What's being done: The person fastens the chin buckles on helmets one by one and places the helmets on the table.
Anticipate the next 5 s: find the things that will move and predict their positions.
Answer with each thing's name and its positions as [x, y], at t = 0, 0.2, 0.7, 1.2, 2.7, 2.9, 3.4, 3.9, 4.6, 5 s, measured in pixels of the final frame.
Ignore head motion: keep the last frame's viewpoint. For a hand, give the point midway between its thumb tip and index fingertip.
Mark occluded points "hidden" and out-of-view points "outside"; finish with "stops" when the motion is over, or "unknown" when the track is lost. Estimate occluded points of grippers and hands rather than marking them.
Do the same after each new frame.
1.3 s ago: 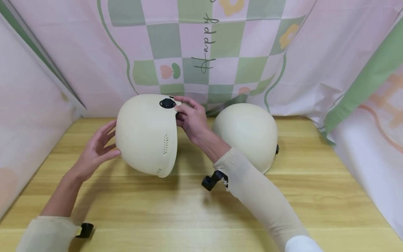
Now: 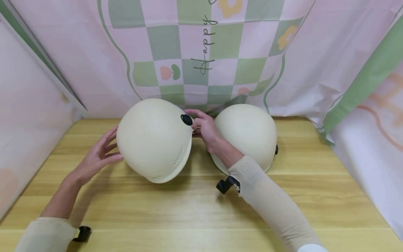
left hand: [129, 141] [130, 140] [129, 140] [130, 137] [132, 132] [132, 132] [138, 129] [173, 128] [205, 128] [219, 135]
right hand: [197, 119] [196, 119] [188, 122] [187, 128] [183, 133] [184, 132] [195, 125] [228, 122] [266, 119] [277, 125]

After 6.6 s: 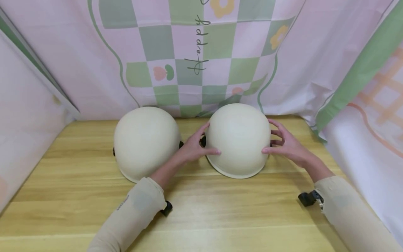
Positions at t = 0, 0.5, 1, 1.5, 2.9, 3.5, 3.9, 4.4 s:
cream helmet: [238, 141] [236, 138] [237, 136] [234, 135] [239, 131] [241, 132] [246, 132] hidden
left hand: [223, 135] [222, 132] [224, 126] [222, 125] [222, 116] [224, 114] [229, 114] unknown
right hand: [273, 133] [271, 133] [272, 135] [271, 136] [274, 127] [264, 117] [259, 114] unknown

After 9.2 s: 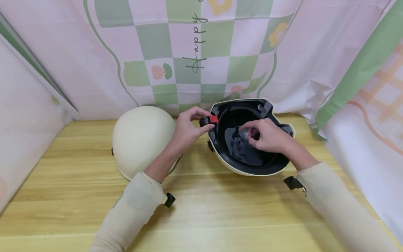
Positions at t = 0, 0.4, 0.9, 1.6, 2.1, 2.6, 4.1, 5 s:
left hand: [221, 121] [222, 123] [222, 123] [228, 120] [236, 121] [238, 125] [233, 127] [234, 127]
right hand: [252, 134] [252, 134] [250, 129] [261, 122] [257, 123] [252, 125] [250, 123] [247, 125]

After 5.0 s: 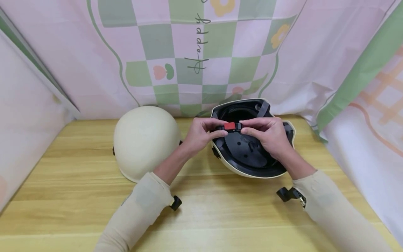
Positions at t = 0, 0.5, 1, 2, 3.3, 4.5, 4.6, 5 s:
left hand: [236, 128] [233, 128] [228, 127] [222, 120] [221, 127] [220, 138] stops
right hand: [249, 126] [255, 126] [258, 133] [287, 117] [295, 120] [296, 114] [297, 114] [294, 114]

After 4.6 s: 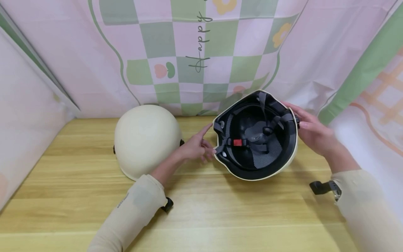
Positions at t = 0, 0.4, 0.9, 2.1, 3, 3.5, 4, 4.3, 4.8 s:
cream helmet: [255, 136] [254, 135] [256, 135] [258, 134] [255, 135] [259, 134] [267, 131] [265, 133] [263, 133]
left hand: [222, 136] [223, 137] [226, 140] [231, 125] [279, 112] [267, 105] [249, 101] [240, 105] [236, 109]
right hand: [299, 113] [295, 112] [293, 115] [291, 118] [288, 120] [290, 119] [301, 117] [301, 121] [302, 125]

